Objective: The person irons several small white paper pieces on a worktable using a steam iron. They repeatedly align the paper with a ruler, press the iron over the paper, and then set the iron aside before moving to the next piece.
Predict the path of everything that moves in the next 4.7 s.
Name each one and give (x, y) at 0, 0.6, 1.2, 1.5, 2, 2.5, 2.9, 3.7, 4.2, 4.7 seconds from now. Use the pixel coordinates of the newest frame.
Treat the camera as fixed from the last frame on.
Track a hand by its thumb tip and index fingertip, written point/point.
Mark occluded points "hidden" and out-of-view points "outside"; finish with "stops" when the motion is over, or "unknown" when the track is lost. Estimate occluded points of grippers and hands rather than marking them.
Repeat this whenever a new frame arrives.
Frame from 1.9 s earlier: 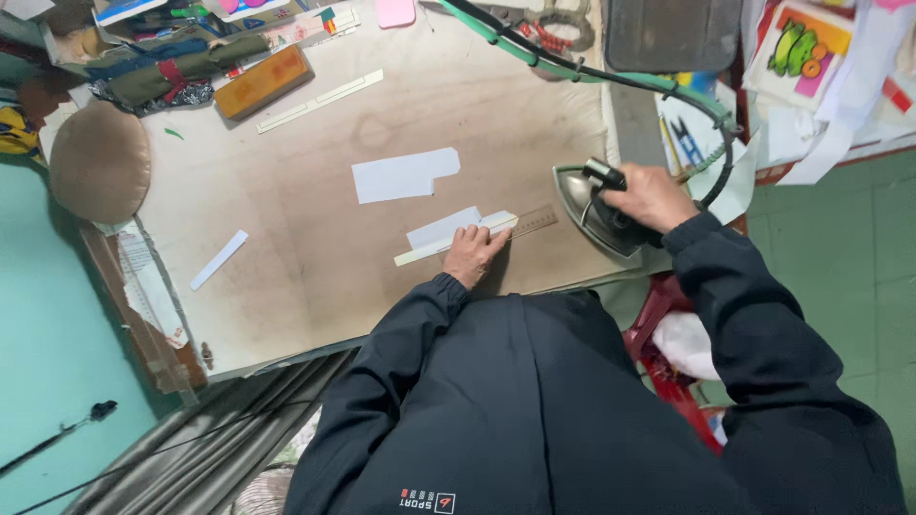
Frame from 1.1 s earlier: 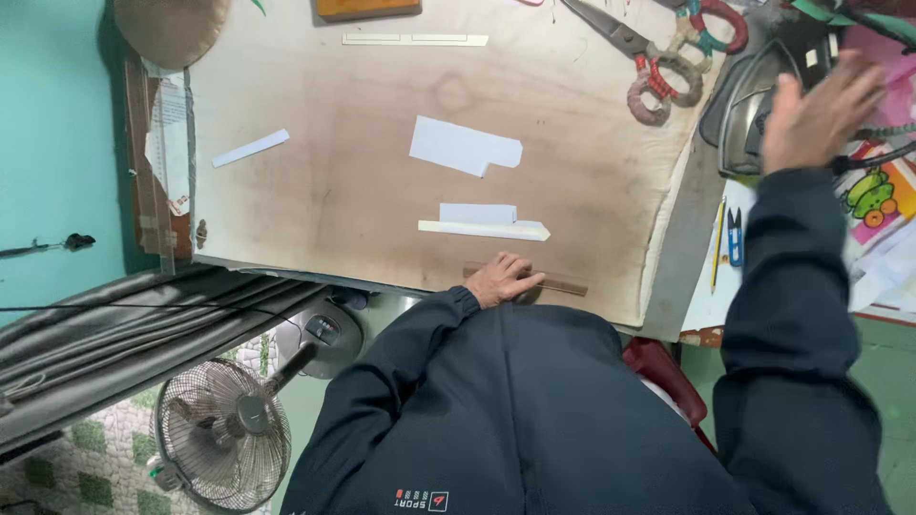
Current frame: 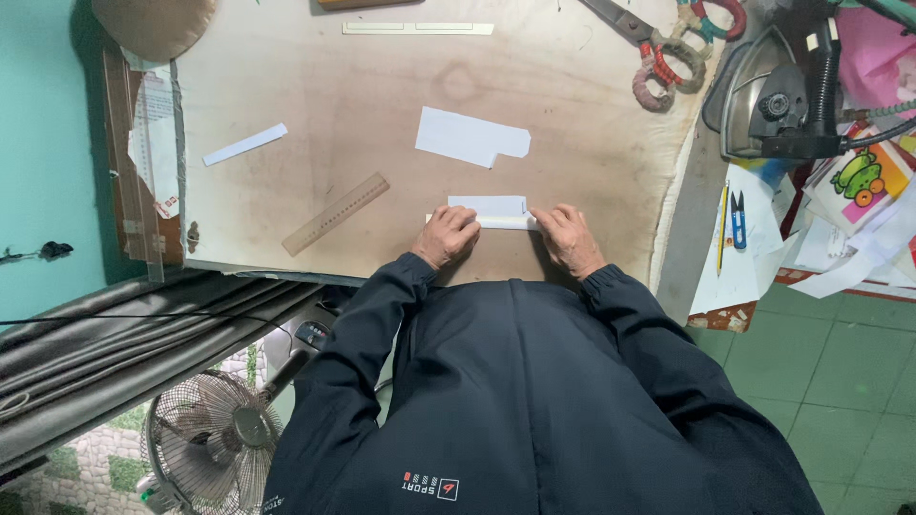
left hand: (483, 227)/(478, 227) (480, 227)/(477, 229) (476, 228)/(475, 224) (459, 227)/(457, 222) (457, 212)/(447, 213) (457, 211)/(442, 211) (453, 211)/(442, 210) (460, 210)/(454, 199) (450, 230)/(458, 207) (459, 214)/(455, 221)
right hand: (546, 226)/(531, 209) (540, 230)/(531, 211) (536, 229)/(535, 223) (535, 221)/(537, 217) (536, 208)/(546, 207) (537, 207)/(548, 207) (539, 205)/(546, 207) (534, 207)/(541, 200) (532, 208)/(520, 191) (530, 209)/(525, 206)

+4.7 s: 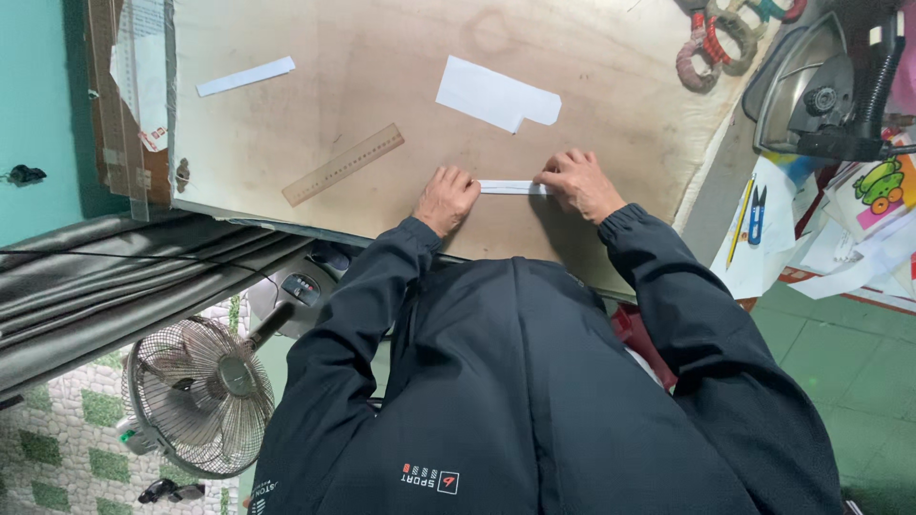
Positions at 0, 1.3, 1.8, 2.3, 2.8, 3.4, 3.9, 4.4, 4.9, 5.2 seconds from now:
steam iron: (822, 99) (826, 83) (744, 111) (569, 184) (562, 181) (521, 184) (513, 184) (487, 189) (491, 179) (492, 183)
short translucent brown ruler: (342, 164) (342, 164) (342, 164) (342, 164) (342, 164) (342, 164) (342, 164) (342, 164) (347, 156) (361, 152)
folded white piece: (511, 187) (507, 163) (515, 162) (510, 164) (496, 167) hidden hidden hidden hidden hidden
pointed cream card strip: hidden (493, 182) (503, 189) (497, 189) (479, 189) (443, 187) (439, 187) hidden hidden hidden
left hand: (474, 185)/(469, 192) (515, 178)/(496, 184) (518, 182)/(490, 189) (516, 183)/(482, 186) (482, 189)/(470, 184) (465, 203)/(468, 191) (449, 207)/(454, 196) (363, 189)/(360, 175) (351, 159)/(344, 144) (358, 159)/(357, 143)
right hand: (548, 186)/(544, 183) (847, 62)/(897, 52) (765, 83)/(778, 81) (562, 180)/(570, 158) (555, 189)/(560, 169) (511, 193)/(511, 169) (500, 198)/(502, 172) (478, 202)/(488, 181) (489, 194)/(487, 168) (494, 198)/(491, 172)

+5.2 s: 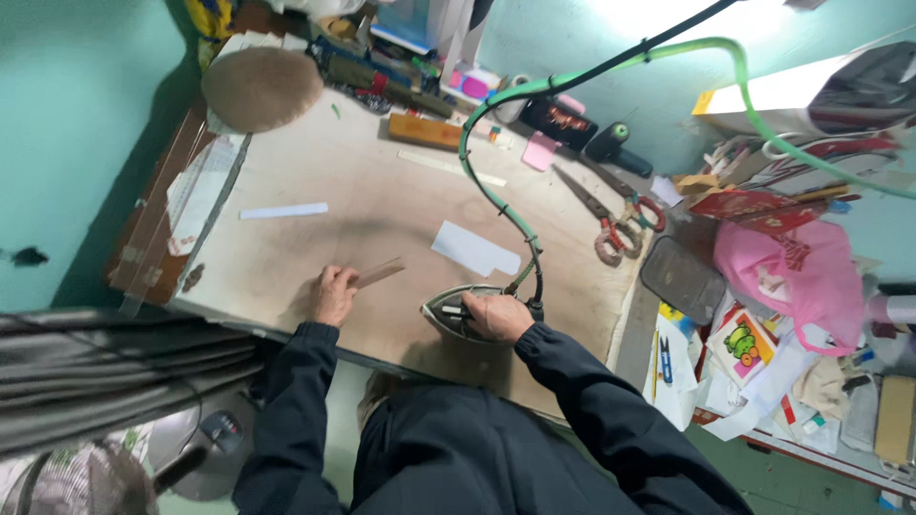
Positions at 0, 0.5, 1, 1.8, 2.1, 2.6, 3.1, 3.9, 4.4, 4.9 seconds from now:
steam iron: (468, 315) (491, 327) (543, 339) (584, 353) (643, 333) (694, 282) (706, 284) stops
short translucent brown ruler: (355, 282) (413, 308) (450, 317) (488, 324) (500, 321) (506, 329) (411, 280) (360, 268) stops
folded white piece: hidden (458, 325) (458, 325) (458, 325) (458, 325) (458, 325) (458, 325) (481, 328) stops
pointed cream card strip: hidden hidden hidden (486, 319) (486, 319) (486, 319) (486, 319) (487, 322) (518, 324) (647, 312)
left hand: (352, 287)/(355, 273) (431, 293)/(445, 282) (456, 318)/(465, 311) (489, 330)/(496, 327) (497, 327)/(507, 322) (500, 337)/(515, 328) (412, 287)/(418, 272) (459, 325)/(462, 320) (452, 319)/(456, 315) (417, 307)/(416, 304)
right hand: (471, 326)/(469, 304) (498, 341)/(492, 317) (552, 352)/(549, 334) (591, 370)/(596, 351) (651, 318)/(653, 309) (694, 263)/(720, 258) (553, 329)/(555, 318) (536, 341)/(534, 325) (543, 324)/(547, 331) (659, 329)/(656, 328)

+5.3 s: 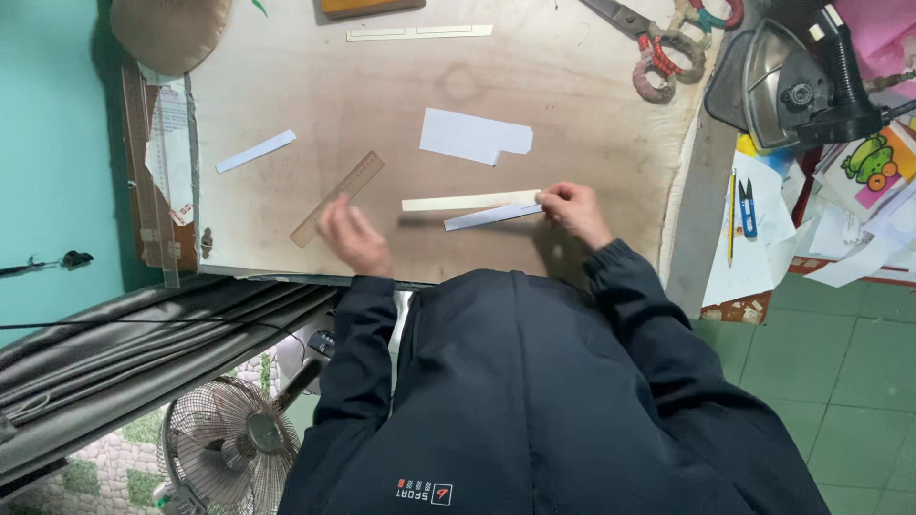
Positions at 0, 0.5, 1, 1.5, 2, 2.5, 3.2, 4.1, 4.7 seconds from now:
folded white piece: (494, 216) (524, 207) (522, 207) (524, 205) (531, 201) (541, 199) (536, 196) (534, 203) (545, 204)
left hand: (348, 208)/(342, 193) (515, 219)/(515, 202) (509, 214)/(515, 206) (507, 215)/(514, 207) (524, 211)/(531, 203) (523, 216)/(537, 203) stops
right hand: (539, 199)/(540, 201) (533, 205)/(538, 206) (531, 204)/(537, 207) (532, 205)/(538, 207) (533, 203)/(541, 206) (555, 209)/(565, 214) (542, 204)/(555, 215) (546, 211)/(556, 219) (615, 164)/(622, 174)

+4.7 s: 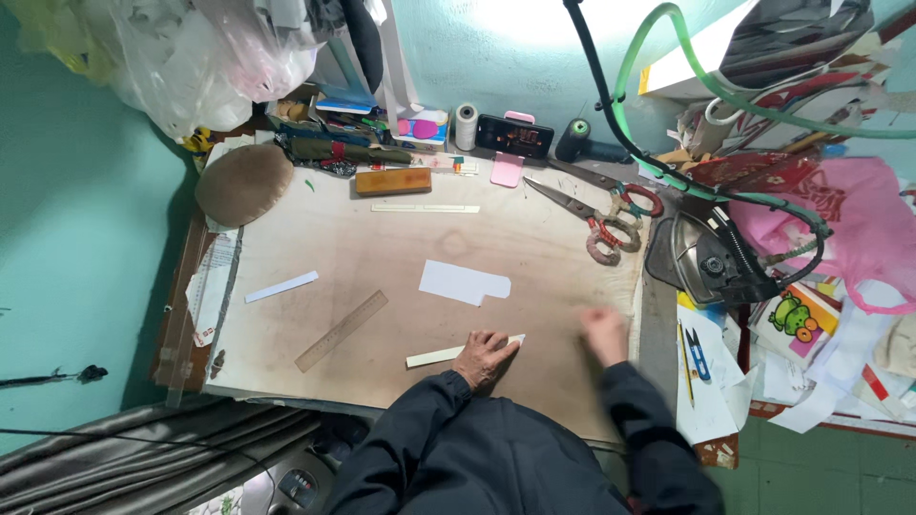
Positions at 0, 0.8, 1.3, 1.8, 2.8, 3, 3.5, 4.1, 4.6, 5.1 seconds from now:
steam iron: (717, 262) (693, 287) (553, 373) (543, 358) (542, 355) (544, 352) (559, 375) (565, 377) (599, 337) (608, 346)
folded white piece: (517, 340) (516, 330) (496, 334) (489, 338) (472, 347) stops
pointed cream card strip: (464, 351) (465, 350) (462, 351) (460, 351) (420, 360) (440, 355) (480, 348) (474, 349) (469, 351) (469, 357)
left hand: (509, 355)/(521, 344) (505, 350)/(518, 340) (507, 353)/(517, 343) (504, 350)/(513, 332) (446, 353)/(450, 341) (462, 337)/(472, 323) (517, 332)/(525, 323) (515, 339)/(511, 338) (507, 347)/(511, 346) (506, 351)/(510, 349)
right hand: (582, 310)/(589, 318) (675, 281)/(684, 277) (553, 369)/(564, 357) (547, 356)/(560, 348) (541, 354)/(555, 344) (545, 353)/(557, 342) (559, 381)/(565, 364) (567, 388)/(571, 369) (589, 329)/(611, 315) (529, 377)/(523, 363)

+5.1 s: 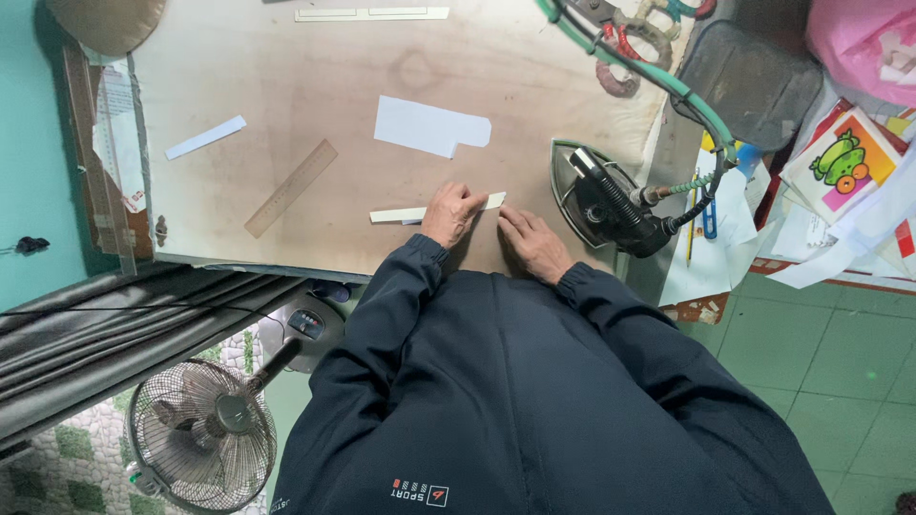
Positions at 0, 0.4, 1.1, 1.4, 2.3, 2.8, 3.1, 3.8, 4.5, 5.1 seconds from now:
steam iron: (601, 197) (601, 197) (601, 197) (601, 197) (601, 197) (601, 197) (601, 197) (584, 196) (540, 224) (532, 213)
folded white piece: (412, 222) (412, 222) (497, 199) (492, 198) (467, 200) (459, 200) (459, 199) (456, 200) hidden hidden
left hand: (481, 205)/(486, 202) (482, 204)/(485, 203) (495, 211)/(500, 205) (498, 212)/(501, 204) (498, 211)/(501, 203) (499, 213)/(502, 204) (498, 213)/(501, 206) (497, 208)/(499, 204) (494, 209)/(496, 202) (449, 214)/(446, 190)
right hand: (505, 234)/(499, 219) (503, 238)/(498, 221) (506, 238)/(499, 220) (520, 207)/(518, 196) (509, 237)/(499, 218) (507, 239)/(499, 222) (534, 232)/(527, 212) (573, 190)/(591, 174) (540, 231)/(547, 210) (528, 218)/(544, 187)

